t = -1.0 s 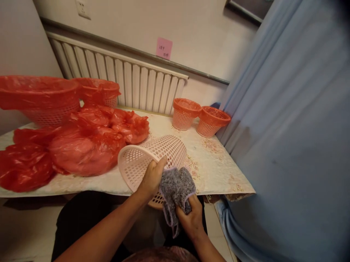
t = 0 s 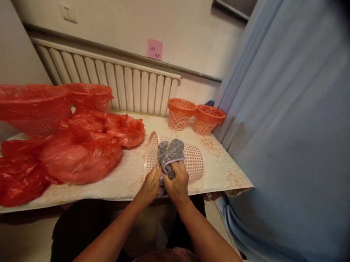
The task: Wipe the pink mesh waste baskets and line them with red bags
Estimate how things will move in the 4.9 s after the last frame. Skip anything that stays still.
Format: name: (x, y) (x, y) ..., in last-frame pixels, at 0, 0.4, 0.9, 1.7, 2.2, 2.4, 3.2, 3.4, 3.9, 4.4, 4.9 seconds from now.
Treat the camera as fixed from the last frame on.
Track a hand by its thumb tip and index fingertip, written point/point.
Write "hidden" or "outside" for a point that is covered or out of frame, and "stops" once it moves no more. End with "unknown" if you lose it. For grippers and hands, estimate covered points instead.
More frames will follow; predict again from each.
pale pink mesh waste basket: (174, 162) (171, 163) (173, 161) (170, 158) (169, 161) (168, 158) (167, 162) (166, 161) (163, 160) stops
gray cloth with purple trim: (170, 158) (206, 159) (170, 157) (175, 163) (187, 156) (200, 157) (174, 150) (193, 147) (190, 166) (172, 147) (196, 165)
left hand: (162, 167)/(168, 165) (163, 169)/(168, 169) (165, 182)/(168, 176) (162, 179)/(167, 175) (159, 172)/(160, 179) (164, 179)/(165, 182) (161, 191)/(163, 190) (162, 195)/(164, 191) (160, 166)/(164, 161) (158, 176)/(163, 173) (157, 176)/(163, 170)
right hand: (167, 171)/(165, 162) (206, 164)/(207, 157) (170, 169)/(167, 160) (175, 175)/(175, 167) (187, 166)/(187, 160) (199, 165)/(201, 160) (177, 160)/(177, 154) (196, 153)/(197, 148) (189, 174)/(190, 169) (177, 158)/(176, 150) (194, 173)/(196, 169)

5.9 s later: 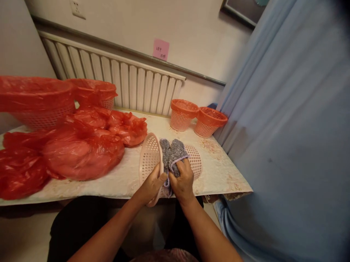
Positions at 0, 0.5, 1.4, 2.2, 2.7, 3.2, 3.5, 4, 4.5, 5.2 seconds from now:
pale pink mesh waste basket: (167, 166) (171, 162) (171, 164) (171, 159) (171, 165) (172, 164) (171, 161) (170, 166) (171, 163) (171, 167)
gray cloth with purple trim: (174, 156) (204, 165) (180, 157) (182, 169) (181, 157) (206, 162) (190, 170) (181, 159) (203, 160) (180, 157)
left hand: (168, 172)/(169, 160) (169, 171)/(173, 165) (174, 189)/(176, 174) (174, 193)/(180, 189) (172, 206)/(178, 192) (177, 187)/(181, 172) (177, 186)/(182, 175) (169, 202)/(176, 196) (173, 191)/(179, 180) (168, 198)/(173, 199)
right hand: (172, 170)/(170, 162) (205, 169)/(207, 164) (178, 170)/(176, 163) (181, 182)/(180, 176) (184, 167)/(182, 161) (206, 167)/(208, 162) (189, 179)/(190, 173) (181, 170)/(179, 164) (204, 165)/(206, 160) (182, 167)/(178, 160)

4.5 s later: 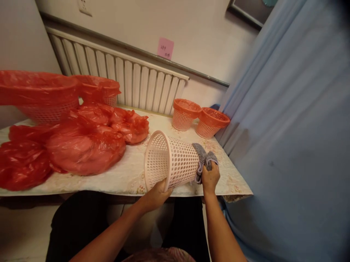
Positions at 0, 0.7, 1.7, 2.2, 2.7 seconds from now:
pale pink mesh waste basket: (172, 162) (172, 166) (168, 141) (179, 144) (180, 145)
gray cloth with purple trim: (204, 160) (181, 156) (209, 173) (220, 166) (215, 160)
left hand: (173, 190)/(179, 179) (167, 197)/(172, 198) (168, 170)/(171, 173) (172, 163)/(172, 165) (170, 152)/(170, 156)
right hand: (205, 166)/(207, 161) (182, 166)/(179, 158) (210, 173)/(213, 169) (221, 169)/(227, 164) (216, 165)/(219, 162)

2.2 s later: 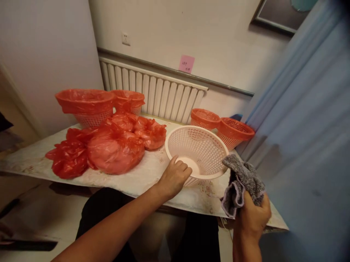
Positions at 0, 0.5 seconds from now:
gray cloth with purple trim: (242, 184) (236, 177)
left hand: (188, 173)/(187, 175) (186, 161)/(186, 165)
right hand: (242, 188)/(250, 184) (237, 182)/(241, 180)

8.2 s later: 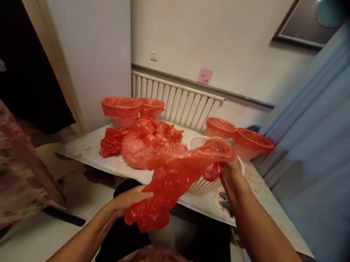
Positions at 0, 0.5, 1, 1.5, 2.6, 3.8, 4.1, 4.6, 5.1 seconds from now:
red plastic bag: (176, 178) (173, 161) (186, 155) (207, 136) (234, 155) (217, 152) (221, 155) stops
left hand: (155, 194)/(161, 194) (125, 185)/(141, 175) (151, 179)/(154, 175) (160, 166)/(156, 162) (216, 139)/(213, 143) (184, 131)/(188, 130) (199, 135)/(202, 131) (202, 136)/(203, 136) (203, 128)/(204, 130)

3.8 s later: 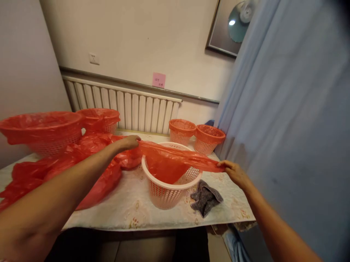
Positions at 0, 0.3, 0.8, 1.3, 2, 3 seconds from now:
red plastic bag: (175, 161) (180, 163) (178, 167) stops
left hand: (137, 146)/(142, 143) (154, 147)/(158, 142) (157, 147)/(157, 147) (156, 139)/(157, 140) (156, 143)/(156, 144) (148, 146)/(156, 134)
right hand: (224, 170)/(217, 168) (216, 157)/(215, 151) (211, 161)/(211, 160) (196, 161)/(203, 163) (204, 151)/(205, 151) (199, 148)/(200, 154)

